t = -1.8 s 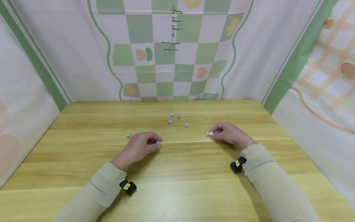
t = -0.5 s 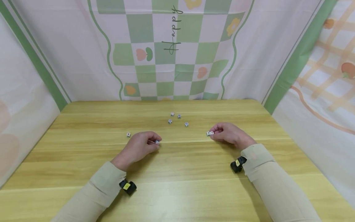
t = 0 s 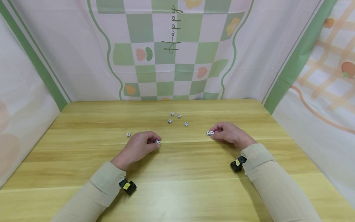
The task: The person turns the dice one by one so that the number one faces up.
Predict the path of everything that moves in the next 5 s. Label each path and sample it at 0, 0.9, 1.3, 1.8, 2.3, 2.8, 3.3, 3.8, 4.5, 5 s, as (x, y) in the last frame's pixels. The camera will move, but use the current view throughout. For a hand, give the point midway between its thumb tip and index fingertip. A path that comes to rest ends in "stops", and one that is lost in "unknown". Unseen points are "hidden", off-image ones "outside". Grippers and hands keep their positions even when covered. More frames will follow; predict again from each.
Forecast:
small white die: (158, 142) (157, 142) (157, 143) (157, 143) (156, 143) (156, 143) (157, 143) (157, 143) (149, 138) (140, 134)
left hand: (168, 144) (168, 145) (168, 145) (167, 145) (167, 146) (167, 144) (167, 144) (167, 144) (160, 139) (150, 136)

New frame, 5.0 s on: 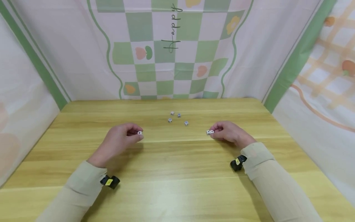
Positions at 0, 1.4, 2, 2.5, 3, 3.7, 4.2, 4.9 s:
small white die: (140, 133) (120, 132) (123, 133) stops
left hand: (149, 135) (130, 134) (133, 134) (134, 135) stops

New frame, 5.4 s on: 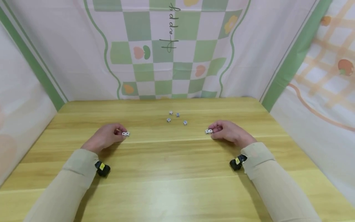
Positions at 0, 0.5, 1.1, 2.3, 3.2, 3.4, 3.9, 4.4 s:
right hand: (217, 134) (219, 129) (201, 121) (190, 122) (186, 126) (185, 126) stops

